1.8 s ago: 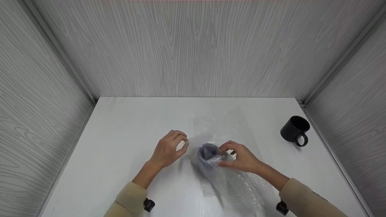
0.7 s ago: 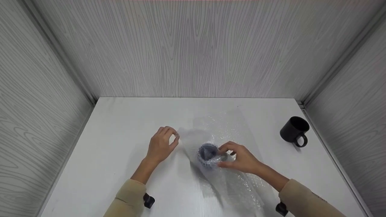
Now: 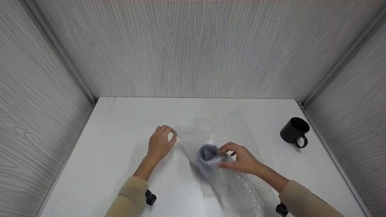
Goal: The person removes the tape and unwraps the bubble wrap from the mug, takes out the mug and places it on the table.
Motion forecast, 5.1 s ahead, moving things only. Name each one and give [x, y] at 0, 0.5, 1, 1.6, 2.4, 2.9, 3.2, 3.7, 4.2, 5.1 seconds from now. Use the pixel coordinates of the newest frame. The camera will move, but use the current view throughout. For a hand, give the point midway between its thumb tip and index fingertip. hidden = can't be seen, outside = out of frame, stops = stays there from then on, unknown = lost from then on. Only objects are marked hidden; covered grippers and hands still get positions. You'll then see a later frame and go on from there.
left hand: [172, 131] [170, 130] [168, 130] [171, 127] [186, 129] [200, 142] [203, 146] stops

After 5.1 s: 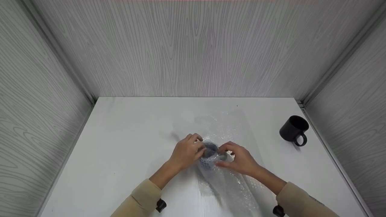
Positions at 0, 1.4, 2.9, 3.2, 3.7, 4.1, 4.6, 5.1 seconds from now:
left hand: [202, 146] [198, 144] [183, 152] [179, 156] [177, 161] [176, 158] [182, 154] [193, 151]

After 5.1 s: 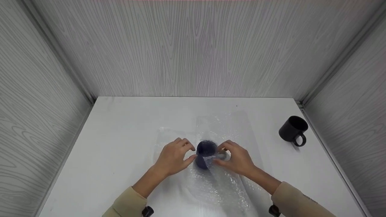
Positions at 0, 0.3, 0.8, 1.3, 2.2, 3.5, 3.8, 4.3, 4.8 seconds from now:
right hand: [213, 153] [213, 152] [213, 151] [213, 151] [209, 146] [202, 156] [203, 155] [205, 152] [208, 151]

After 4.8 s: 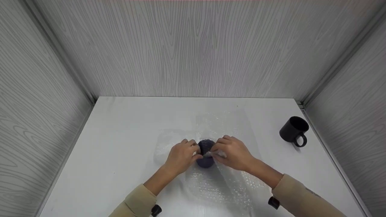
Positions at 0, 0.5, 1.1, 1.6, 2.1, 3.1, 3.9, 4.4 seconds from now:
right hand: [209, 151] [213, 149] [219, 147] [227, 145] [234, 143] [239, 146] [249, 142] [253, 142]

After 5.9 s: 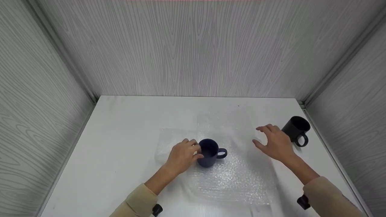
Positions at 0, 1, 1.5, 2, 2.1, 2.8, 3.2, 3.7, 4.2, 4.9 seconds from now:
left hand: [199, 152] [199, 152] [199, 152] [199, 152] [198, 152] [192, 154] [186, 163] [182, 170] [180, 175] [180, 175]
right hand: [253, 132] [216, 138] [207, 143] [203, 146] stops

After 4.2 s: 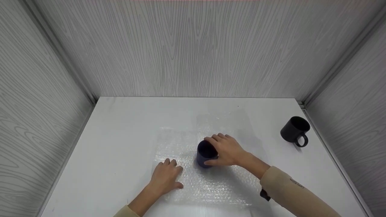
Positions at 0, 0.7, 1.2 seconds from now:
dark blue mug: [207, 154] [208, 154] [215, 151]
right hand: [203, 148] [203, 149] [210, 146]

